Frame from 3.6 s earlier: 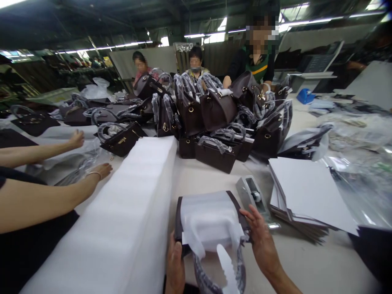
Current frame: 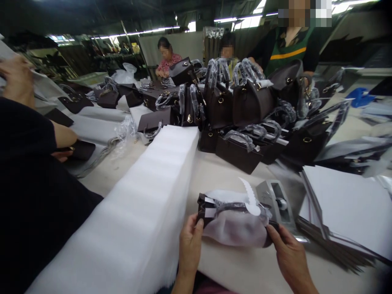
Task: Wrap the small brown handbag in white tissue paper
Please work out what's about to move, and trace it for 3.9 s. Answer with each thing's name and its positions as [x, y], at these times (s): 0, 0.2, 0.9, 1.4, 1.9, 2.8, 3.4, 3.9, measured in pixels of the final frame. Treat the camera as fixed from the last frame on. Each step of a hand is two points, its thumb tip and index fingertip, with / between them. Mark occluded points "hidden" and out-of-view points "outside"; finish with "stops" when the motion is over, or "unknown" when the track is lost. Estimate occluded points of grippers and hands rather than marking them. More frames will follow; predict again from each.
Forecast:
small brown handbag with white wrapping: [236, 222] [234, 220] [234, 220] [232, 207] [230, 206] [229, 209] [230, 212] [235, 218]
left hand: [202, 220]/[203, 213] [201, 218]/[203, 214] [206, 230]/[201, 219] [206, 217]/[201, 213] [205, 212]/[200, 205] [208, 210]/[201, 205] [205, 200]/[203, 199] [205, 221]/[203, 213]
right hand: [268, 226]/[265, 222] [267, 225]/[265, 221] [266, 221]/[263, 218] [258, 223]/[261, 215] [256, 216]/[259, 209] [227, 242]/[235, 215] [255, 194]/[249, 196] [267, 241]/[261, 229]

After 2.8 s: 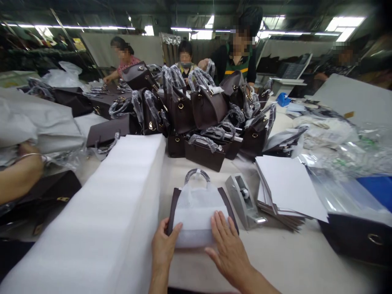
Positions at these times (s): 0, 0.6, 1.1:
small brown handbag with white wrapping: [201, 215] [203, 217] [209, 222]
left hand: [181, 222]/[174, 218] [176, 213]/[175, 212] [180, 235]/[178, 226]
right hand: [203, 250]/[206, 220] [222, 193]/[219, 195] [237, 234]/[232, 224]

